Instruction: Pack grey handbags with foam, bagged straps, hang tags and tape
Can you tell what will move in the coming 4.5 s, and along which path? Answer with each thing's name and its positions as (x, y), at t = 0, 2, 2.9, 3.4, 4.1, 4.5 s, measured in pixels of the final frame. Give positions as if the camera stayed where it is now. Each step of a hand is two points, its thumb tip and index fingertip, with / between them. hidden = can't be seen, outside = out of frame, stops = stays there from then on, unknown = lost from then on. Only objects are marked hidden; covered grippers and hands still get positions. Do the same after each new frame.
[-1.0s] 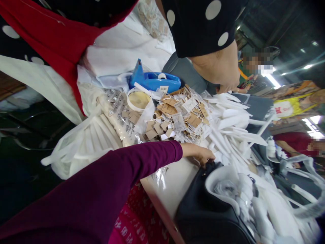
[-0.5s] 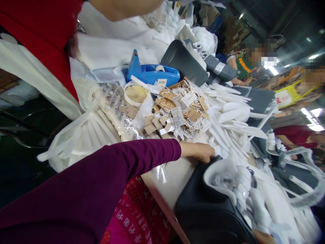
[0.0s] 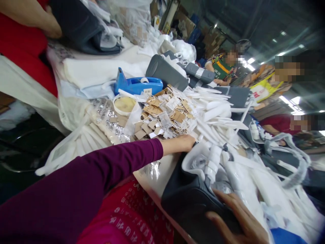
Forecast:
grey handbag with foam-wrapped handles: (201, 197) (217, 208) (221, 217) (211, 215) (205, 216) (200, 208)
left hand: (193, 154)/(190, 150) (196, 185)/(191, 161) (199, 189)/(188, 167) (197, 183)/(188, 173) (215, 207)/(225, 204) (214, 206)/(214, 196)
right hand: (210, 213)/(214, 195) outside (250, 236)/(247, 219) (241, 223)/(243, 220) (238, 221)/(237, 220) (233, 200)/(237, 199)

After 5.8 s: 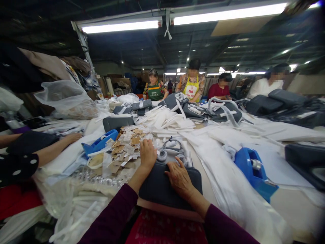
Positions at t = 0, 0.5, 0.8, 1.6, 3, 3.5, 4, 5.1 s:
grey handbag with foam-wrapped handles: (170, 182) (170, 183) (170, 184) (170, 172) (172, 180) (172, 180) (172, 183) (171, 180)
white foam strip: hidden hidden hidden hidden (222, 168) (204, 180) hidden hidden
left hand: (159, 151)/(159, 148) (176, 171)/(174, 169) (178, 175)/(175, 169) (177, 177)/(175, 170) (176, 176)/(176, 170) (176, 176)/(176, 170) (177, 176)/(177, 169) (179, 170)/(176, 170)
right hand: (168, 171)/(166, 169) (185, 167)/(189, 159) (181, 166)/(181, 162) (163, 136)/(163, 136) (245, 168)/(245, 170) (205, 177)/(208, 179) (196, 178)/(194, 178) (194, 139)/(191, 135)

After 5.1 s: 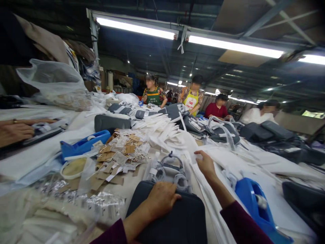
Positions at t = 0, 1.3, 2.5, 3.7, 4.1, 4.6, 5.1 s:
grey handbag with foam-wrapped handles: (168, 210) (165, 213) (168, 211) (168, 209) (170, 212) (160, 187) (165, 196)
left hand: (179, 197)/(174, 196) (172, 192)/(174, 191) (173, 156)/(175, 152) unknown
right hand: (197, 158)/(193, 153) (175, 195)/(167, 179) (168, 195)/(163, 186) (168, 195)/(164, 184) (168, 196)/(164, 185) (159, 183)/(154, 177) unknown

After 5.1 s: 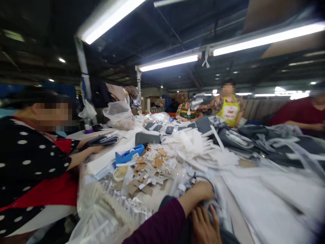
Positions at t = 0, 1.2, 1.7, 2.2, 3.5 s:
grey handbag with foam-wrapped handles: (196, 224) (196, 242) (196, 238) (196, 234) hidden
left hand: (213, 196)/(212, 196) (209, 189)/(211, 192) unknown

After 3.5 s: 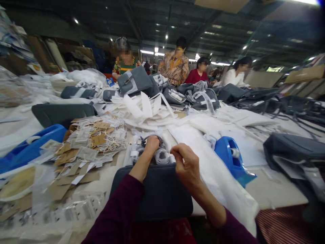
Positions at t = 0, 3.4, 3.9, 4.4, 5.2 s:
grey handbag with foam-wrapped handles: hidden (132, 190) (145, 187) (150, 184) (145, 183)
right hand: (172, 153)/(170, 158) (145, 87)/(148, 92) (155, 137)/(158, 138) (162, 142)/(162, 142) (157, 140)/(160, 138)

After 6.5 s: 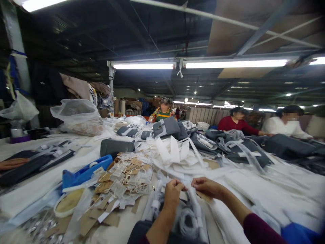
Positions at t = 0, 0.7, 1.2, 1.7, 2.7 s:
brown hang tag with string: (204, 197) (201, 191) (206, 193) (187, 184) (184, 188)
left hand: (182, 186)/(185, 188) (184, 183)/(185, 184) (184, 182)/(185, 184) (182, 181)/(183, 182) (181, 184)/(184, 179)
right hand: (195, 188)/(196, 188) (200, 193)/(190, 180) (201, 191)/(196, 184) (190, 185)/(191, 185) (187, 185)/(188, 186)

